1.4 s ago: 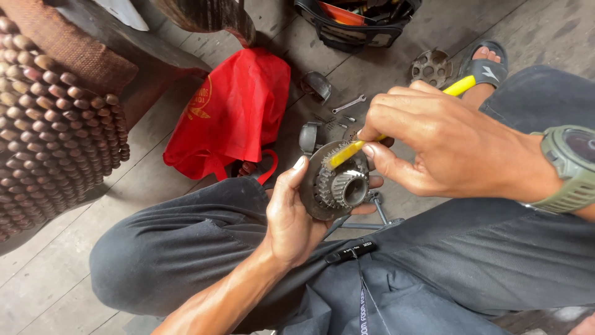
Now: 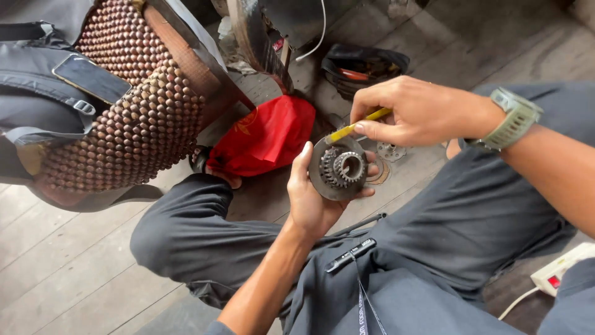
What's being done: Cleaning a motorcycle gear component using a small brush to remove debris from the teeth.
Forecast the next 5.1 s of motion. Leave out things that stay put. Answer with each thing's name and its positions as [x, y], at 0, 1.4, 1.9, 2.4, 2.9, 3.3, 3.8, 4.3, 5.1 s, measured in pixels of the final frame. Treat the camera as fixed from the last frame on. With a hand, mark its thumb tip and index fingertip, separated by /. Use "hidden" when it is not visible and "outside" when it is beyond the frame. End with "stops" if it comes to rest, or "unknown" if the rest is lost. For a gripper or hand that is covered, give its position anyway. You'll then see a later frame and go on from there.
left hand: [305, 141]/[353, 131] [310, 166]/[345, 149] [313, 166]/[350, 151] stops
right hand: [365, 129]/[361, 126] [359, 154]/[359, 148] [357, 157]/[357, 152] stops

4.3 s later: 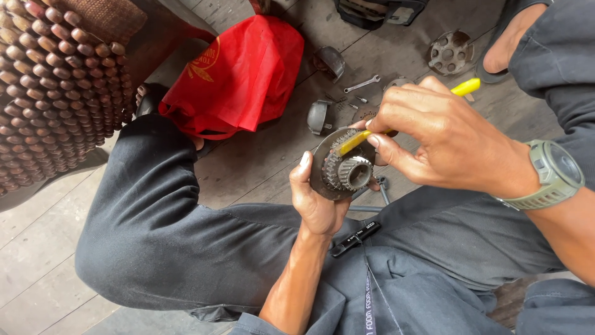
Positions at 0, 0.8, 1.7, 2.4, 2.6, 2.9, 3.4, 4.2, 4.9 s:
left hand: [305, 153]/[356, 123] [306, 155]/[357, 127] [308, 153]/[357, 128] [303, 153]/[355, 122] [305, 154]/[357, 121] [307, 153]/[357, 116] [297, 149]/[350, 114] [292, 147]/[343, 113] [292, 148]/[343, 113]
right hand: [376, 141]/[378, 135] [375, 141]/[375, 135] [377, 142]/[376, 135] [375, 138]/[374, 129] [374, 137]/[374, 128] [383, 134]/[382, 125] [393, 130]/[385, 111] [394, 135]/[386, 122] [395, 135]/[388, 122]

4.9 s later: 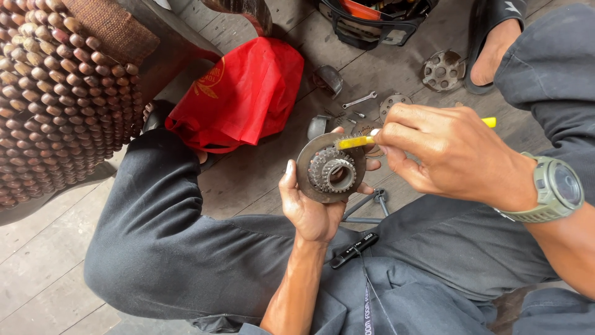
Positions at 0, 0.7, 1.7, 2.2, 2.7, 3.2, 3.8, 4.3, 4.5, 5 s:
left hand: [292, 161]/[340, 128] [292, 161]/[341, 128] [293, 161]/[342, 130] [292, 161]/[341, 128] [293, 162]/[343, 130] [292, 162]/[345, 134] [295, 160]/[348, 132] [303, 158]/[354, 133] stops
right hand: [389, 149]/[382, 137] [390, 151]/[386, 140] [384, 156]/[378, 147] [390, 150]/[385, 144] [389, 152]/[384, 144] [396, 138]/[387, 123] [388, 151]/[382, 143] [383, 157]/[379, 149] [388, 155]/[385, 146] [391, 154]/[389, 145]

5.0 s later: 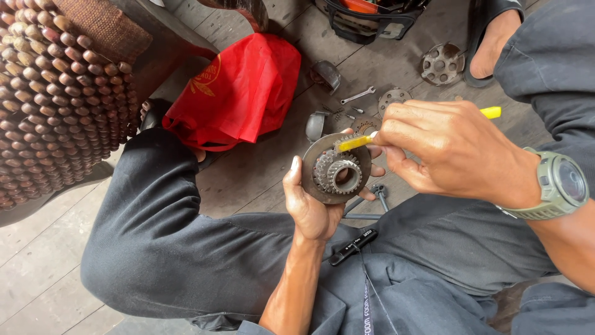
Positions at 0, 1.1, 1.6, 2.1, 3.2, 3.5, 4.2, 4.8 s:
left hand: [297, 157]/[350, 129] [283, 157]/[336, 123] [279, 156]/[332, 126] [283, 157]/[333, 125] [289, 156]/[342, 126] [298, 156]/[356, 132] [302, 154]/[358, 136] [308, 158]/[365, 143]
right hand: [389, 151]/[386, 142] [399, 143]/[391, 131] [393, 145]/[382, 133] [388, 163]/[381, 153] [400, 147]/[382, 138] [398, 148]/[382, 138] [398, 143]/[382, 133] [389, 149]/[373, 139]

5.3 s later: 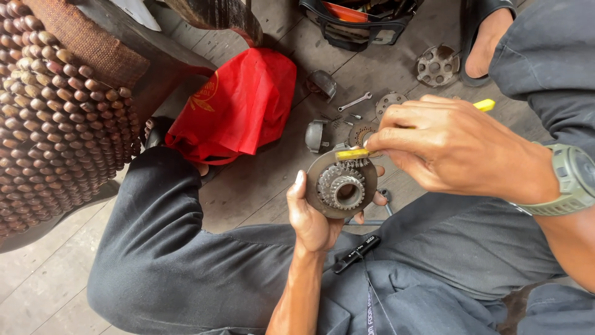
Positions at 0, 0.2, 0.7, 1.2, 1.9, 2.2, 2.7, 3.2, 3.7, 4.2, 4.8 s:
left hand: [301, 170]/[357, 151] [304, 170]/[360, 156] [302, 171]/[358, 150] [296, 176]/[350, 147] [298, 169]/[354, 149] [304, 169]/[361, 154] [298, 170]/[358, 149] [299, 173]/[348, 138] [297, 173]/[351, 138] [283, 172]/[342, 138] [297, 173]/[353, 147]

